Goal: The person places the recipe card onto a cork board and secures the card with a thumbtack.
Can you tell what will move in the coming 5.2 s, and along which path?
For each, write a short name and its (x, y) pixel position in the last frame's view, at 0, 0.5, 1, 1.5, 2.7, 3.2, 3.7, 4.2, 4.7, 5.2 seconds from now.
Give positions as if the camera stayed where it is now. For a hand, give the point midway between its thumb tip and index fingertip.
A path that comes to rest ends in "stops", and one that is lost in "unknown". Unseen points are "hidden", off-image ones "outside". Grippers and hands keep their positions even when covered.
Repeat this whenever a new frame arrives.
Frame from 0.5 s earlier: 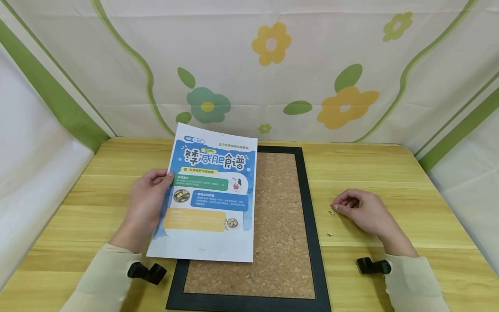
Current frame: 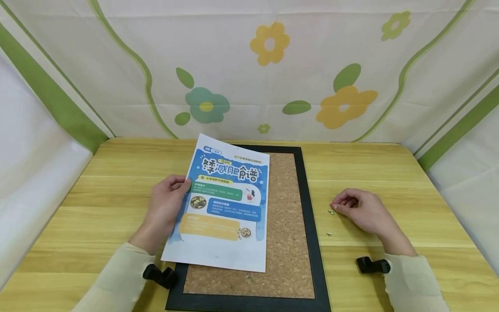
right hand: (335, 207) (326, 204) (319, 206) (317, 207) (311, 210) stops

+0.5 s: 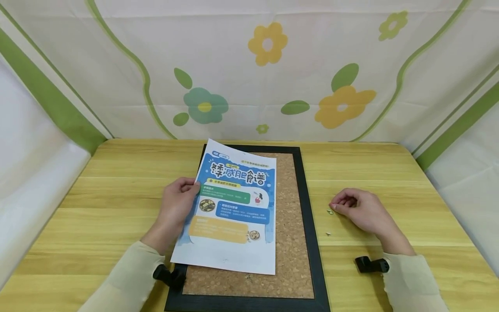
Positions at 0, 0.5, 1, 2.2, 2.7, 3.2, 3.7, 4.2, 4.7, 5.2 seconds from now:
right hand: (334, 207) (327, 209) (325, 209) (319, 213) stops

